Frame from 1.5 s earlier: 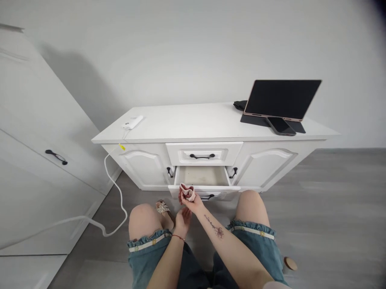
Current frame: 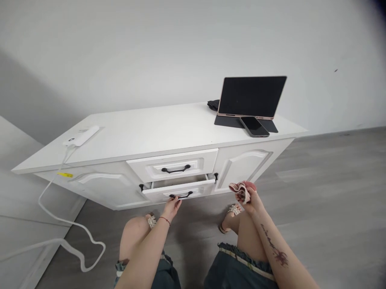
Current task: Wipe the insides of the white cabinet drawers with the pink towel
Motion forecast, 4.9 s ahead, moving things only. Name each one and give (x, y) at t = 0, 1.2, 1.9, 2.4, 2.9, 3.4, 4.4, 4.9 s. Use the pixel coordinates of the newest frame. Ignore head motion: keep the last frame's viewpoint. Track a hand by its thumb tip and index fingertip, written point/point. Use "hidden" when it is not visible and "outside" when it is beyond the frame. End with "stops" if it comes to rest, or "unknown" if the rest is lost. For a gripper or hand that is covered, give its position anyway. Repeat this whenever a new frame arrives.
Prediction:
pink towel: (241, 192) (213, 267) outside (175, 194) (180, 252) (180, 283) (191, 276) (193, 261)
left hand: (178, 197)/(174, 197) (197, 264)/(200, 246) (168, 274)/(170, 265) (167, 186)/(169, 181) (163, 234)/(170, 224) (170, 271)/(175, 256) (161, 266)/(164, 258) unknown
right hand: (242, 188)/(244, 186) (220, 281)/(213, 255) (214, 274)/(205, 254) (193, 167)/(193, 174) (203, 204)/(201, 198) (187, 285)/(184, 239) (224, 281)/(214, 229) (231, 246)/(225, 228)

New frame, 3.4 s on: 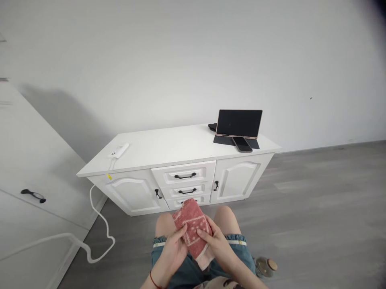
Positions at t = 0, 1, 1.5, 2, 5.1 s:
pink towel: (194, 231) (200, 226) (201, 216) (195, 219) (167, 200)
white drawer with black handle: (185, 174) (185, 174) (185, 174) (185, 174) (190, 209)
left hand: (189, 225)/(191, 219) (185, 216)/(186, 215) unknown
right hand: (198, 229)/(195, 213) (218, 229)/(213, 209) (220, 207)/(218, 202) unknown

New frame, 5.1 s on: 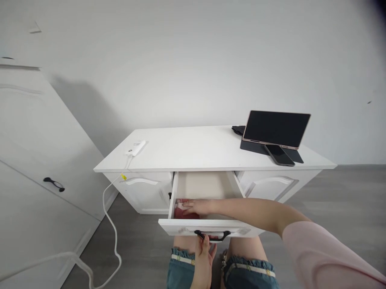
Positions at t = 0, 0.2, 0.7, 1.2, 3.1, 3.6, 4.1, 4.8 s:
pink towel: (183, 210) (184, 192) hidden hidden (219, 203) (226, 196) (236, 187) (217, 207)
white drawer with black handle: (210, 224) (210, 222) (209, 222) (210, 223) (210, 222) (212, 224) (211, 212) (206, 204)
left hand: (207, 238)/(202, 229) (205, 237)/(203, 232) (204, 238)/(202, 235) (206, 237)/(203, 233) (205, 234)/(202, 232) (208, 236)/(206, 233) (208, 223)/(204, 224) (201, 215)/(202, 216)
right hand: (198, 216)/(184, 215) (194, 200)/(183, 197) unknown

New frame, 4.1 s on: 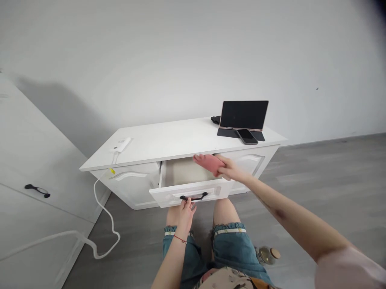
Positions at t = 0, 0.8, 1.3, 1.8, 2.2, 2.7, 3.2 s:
pink towel: (209, 164) (197, 185) (149, 191) (179, 189) (213, 187) (195, 188) (174, 189)
right hand: (217, 171)/(208, 165) (206, 186)/(197, 188) (154, 194)/(150, 194) (187, 189)/(180, 190) (219, 193)/(214, 186) unknown

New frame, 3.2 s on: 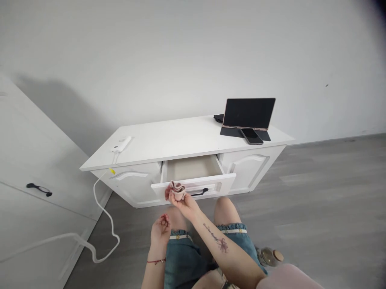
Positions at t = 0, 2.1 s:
pink towel: (176, 191) (222, 225)
left hand: (167, 218)/(163, 214) (214, 220)/(214, 216)
right hand: (178, 190)/(175, 187) (228, 237)/(224, 228)

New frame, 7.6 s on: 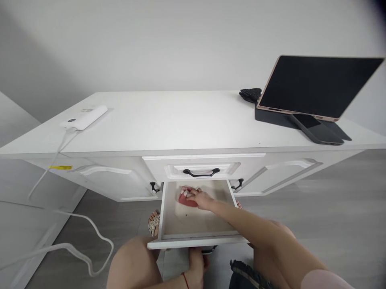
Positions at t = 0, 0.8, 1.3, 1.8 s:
pink towel: (188, 197) (200, 197) (207, 197) (213, 216)
white drawer with black handle: (199, 236) (203, 237) (202, 235) (200, 226)

